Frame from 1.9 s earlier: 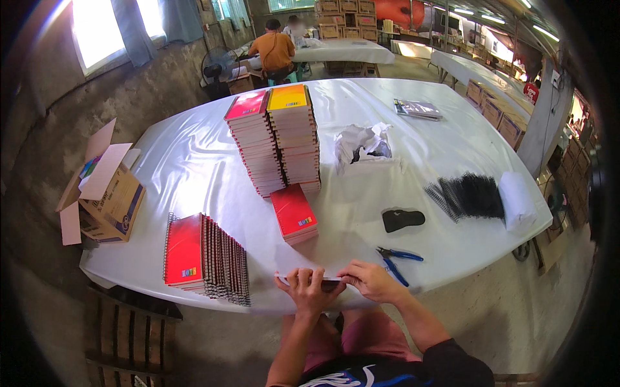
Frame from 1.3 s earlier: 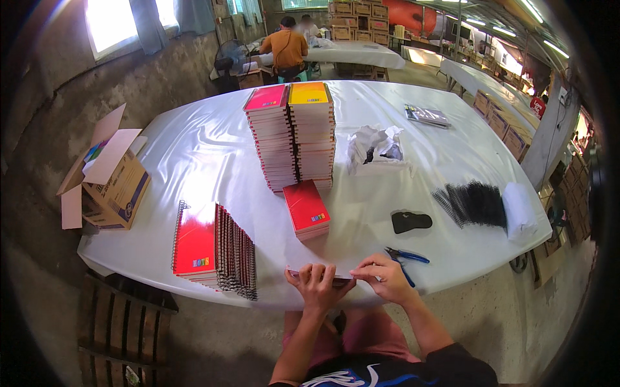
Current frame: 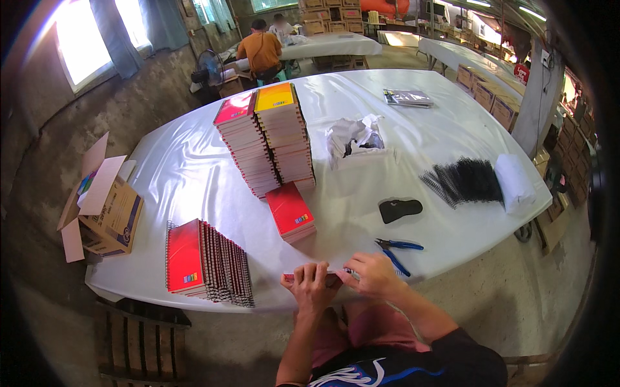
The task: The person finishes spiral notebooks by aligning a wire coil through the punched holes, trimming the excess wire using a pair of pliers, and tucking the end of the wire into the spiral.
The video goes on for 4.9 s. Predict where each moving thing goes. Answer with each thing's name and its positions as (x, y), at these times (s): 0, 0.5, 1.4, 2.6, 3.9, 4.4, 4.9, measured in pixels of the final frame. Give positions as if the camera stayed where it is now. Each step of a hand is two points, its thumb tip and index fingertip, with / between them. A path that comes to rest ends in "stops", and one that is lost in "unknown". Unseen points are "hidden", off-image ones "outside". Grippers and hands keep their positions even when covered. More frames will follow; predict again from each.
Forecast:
red notebook: (314, 280) (316, 280) (316, 279) (321, 277) (328, 283) (330, 289) (327, 282)
black spiral wire coil: (389, 305) (384, 273) (357, 277) (361, 271) (377, 285) (372, 291) (371, 286)
flat black pad: (399, 209) (399, 209) (399, 209) (399, 209) (399, 210) (389, 275) (349, 279)
left hand: (338, 274)/(324, 266) (339, 275)/(329, 269) (346, 276)/(329, 266) (340, 273)/(327, 264) (343, 281)/(325, 275) (345, 286)/(326, 282) (345, 284)/(324, 277)
right hand: (340, 275)/(348, 270) (344, 269)/(346, 268) (344, 278)/(345, 269) (344, 273)/(347, 265) (412, 228)/(401, 215) (376, 270)/(364, 264) (362, 270)/(348, 264)

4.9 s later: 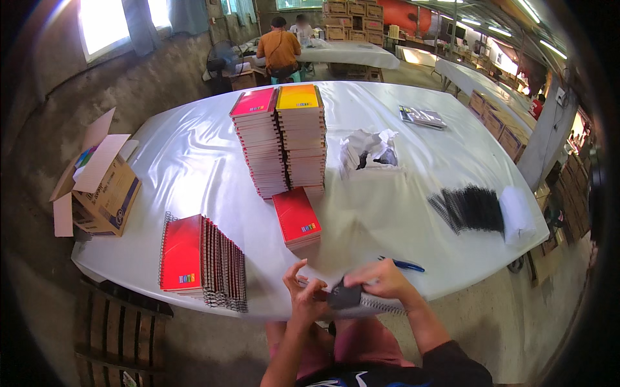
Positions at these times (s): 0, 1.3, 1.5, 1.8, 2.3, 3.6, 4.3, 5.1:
red notebook: (325, 295) (328, 296) (328, 295) (329, 291) (322, 254) (328, 272) (185, 247) (184, 252)
black spiral wire coil: (370, 304) (342, 299) (336, 291) (335, 284) (329, 248) (323, 257) (264, 255) (205, 250)
flat black pad: (349, 295) (318, 286) (361, 241) (401, 228) stops
blue-handled pliers: (399, 265) (399, 265) (399, 265) (399, 265) (371, 286) (396, 271) (403, 270) (403, 270)
left hand: (343, 298)/(323, 289) (343, 302)/(305, 278) (330, 291)/(307, 277) (315, 282)/(310, 279) (324, 266)/(311, 254) (288, 272)/(291, 258) (166, 297)/(149, 278) (175, 282)/(172, 261)
right hand: (363, 287)/(350, 279) (333, 284)/(319, 278) (376, 247)/(369, 236) (399, 267)/(405, 243) (366, 299)/(366, 275) (388, 280)/(401, 252) (155, 224)/(137, 216) (203, 207)/(199, 196)

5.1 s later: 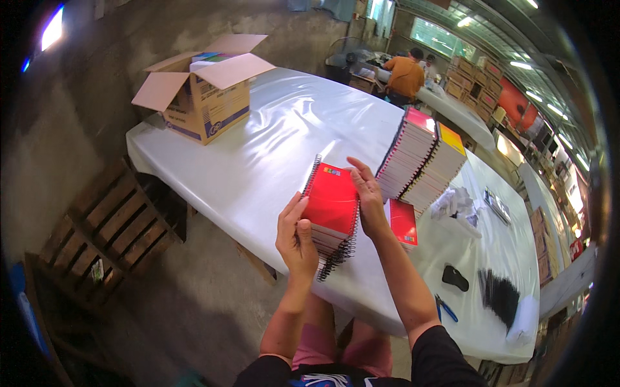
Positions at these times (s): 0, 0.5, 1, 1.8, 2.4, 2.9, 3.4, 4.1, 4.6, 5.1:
red notebook: (403, 222) (396, 222) (405, 236) (380, 286) (376, 288) (380, 282) (381, 286) (382, 294) stops
black spiral wire coil: hidden hidden hidden (485, 277) (428, 298) (420, 298) (416, 301) (418, 316) (411, 315) (410, 308)
flat black pad: (454, 278) (454, 278) (454, 278) (454, 278) (454, 278) (454, 278) (454, 278) (416, 305) (414, 291) (427, 293)
left hand: (303, 220)/(302, 199) (368, 365)/(383, 365) (391, 240)/(388, 226) (401, 297)/(392, 283) (400, 295)/(393, 286) (403, 296)/(397, 278) (399, 298)/(397, 277) (399, 306)/(391, 287) (397, 306)/(388, 286) (394, 301)/(383, 273)
right hand: (353, 171)/(346, 160) (398, 231)/(409, 228) (407, 258)/(424, 250) (488, 283)/(489, 271) (424, 298)/(422, 292) (416, 304)/(414, 294) (413, 306)/(409, 291) (415, 309)/(412, 296) (418, 298)/(411, 285) (413, 295)/(408, 285)

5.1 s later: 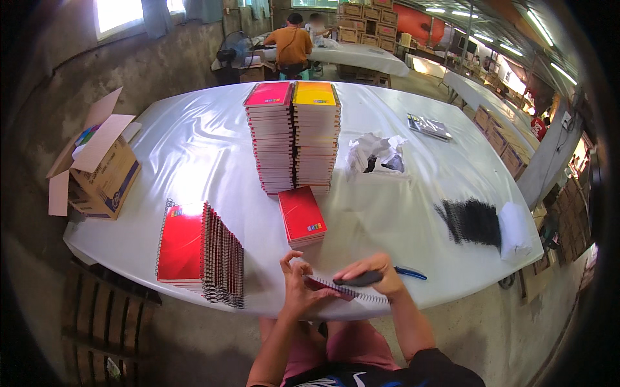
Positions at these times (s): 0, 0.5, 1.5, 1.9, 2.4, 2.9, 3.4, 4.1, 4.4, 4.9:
red notebook: (326, 288) (320, 287) (327, 263) (321, 262) (309, 262) (315, 267) (343, 286) (179, 244) stops
black spiral wire coil: (355, 294) (341, 291) (329, 255) (327, 256) (323, 256) (319, 255) (342, 273) (160, 240) stops
flat black pad: (359, 279) (313, 285) (408, 233) stops
blue-handled pliers: (406, 273) (406, 273) (395, 275) (363, 294) (340, 307) (356, 296) (407, 279) stops
left hand: (337, 292)/(307, 271) (335, 294)/(297, 267) (311, 270)/(304, 264) (318, 276)/(306, 263) (314, 284)/(308, 275) (302, 273)/(277, 264) (291, 301)/(289, 283) (175, 271)/(158, 251) (180, 271)/(159, 240) (308, 374)/(282, 377)
right hand: (351, 281)/(336, 275) (338, 285)/(315, 279) (395, 281)/(401, 259) (355, 311)/(356, 287) (333, 324)/(326, 300) (348, 311)/(349, 283) (377, 283)/(385, 250) (201, 196)/(197, 194) (203, 191)/(195, 189) (321, 217)/(330, 215)

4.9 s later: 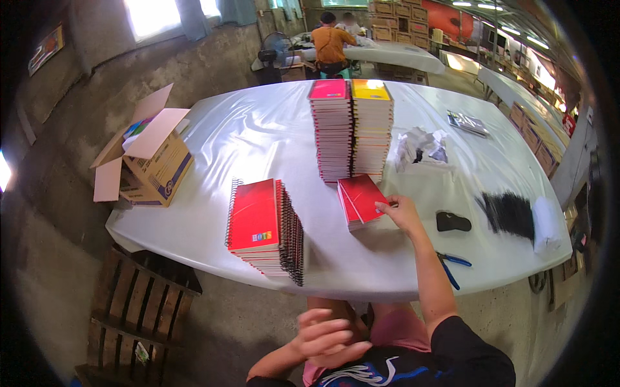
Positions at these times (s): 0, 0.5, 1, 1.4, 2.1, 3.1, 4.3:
red notebook: (365, 197) (384, 259) (369, 273) (374, 265) stops
black spiral wire coil: hidden hidden (482, 201) (480, 204) (413, 267) (415, 263) (419, 267)
left hand: (366, 342)/(350, 337) (367, 261)/(367, 256) (392, 279)/(376, 267) (399, 270)/(381, 262) (401, 272)/(386, 266) (399, 269)/(385, 261) (403, 269)/(387, 261)
right hand: (377, 204)/(383, 203) (402, 277)/(403, 256) (481, 215)/(485, 203) (479, 221)/(475, 202) (411, 267)/(403, 266) stops

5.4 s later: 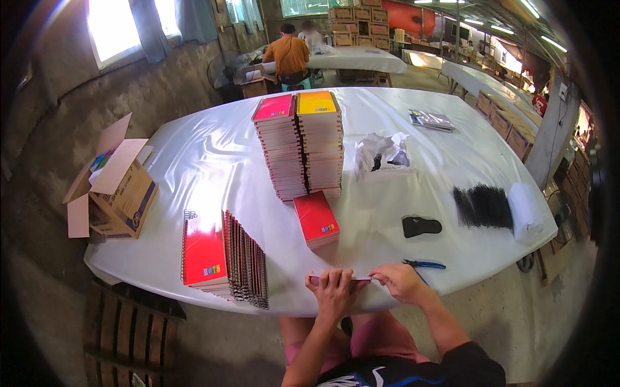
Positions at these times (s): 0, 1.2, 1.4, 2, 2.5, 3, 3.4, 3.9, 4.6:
red notebook: (339, 283) (345, 290) (343, 286) (344, 283) (348, 287) (349, 290) (348, 285) (340, 255) (333, 262)
black spiral wire coil: (382, 280) (395, 289) (392, 285) (381, 288) (366, 285) (357, 286) (353, 278) (343, 255) (344, 258)
flat black pad: (420, 226) (375, 274) (371, 275) (359, 279) (365, 269) (336, 278) (410, 223) (404, 226) (404, 226)
blue-handled pliers: (420, 267) (420, 267) (420, 267) (420, 267) (420, 267) (420, 267) (420, 267) (395, 281) (359, 295)
left hand: (363, 282)/(349, 272) (364, 291)/(342, 282) (363, 289)/(340, 279) (358, 288)/(337, 278) (360, 288)/(327, 266) (359, 291)/(322, 270) (332, 276)/(327, 275) (339, 273)/(327, 260) (342, 280)/(332, 269)
right hand: (374, 281)/(369, 271) (385, 276)/(376, 271) (383, 277)/(375, 273) (378, 274)/(363, 268) (367, 275)/(355, 271) (353, 273)/(338, 269) (417, 247)/(419, 225) (389, 290)/(391, 268) (356, 306)/(353, 282)

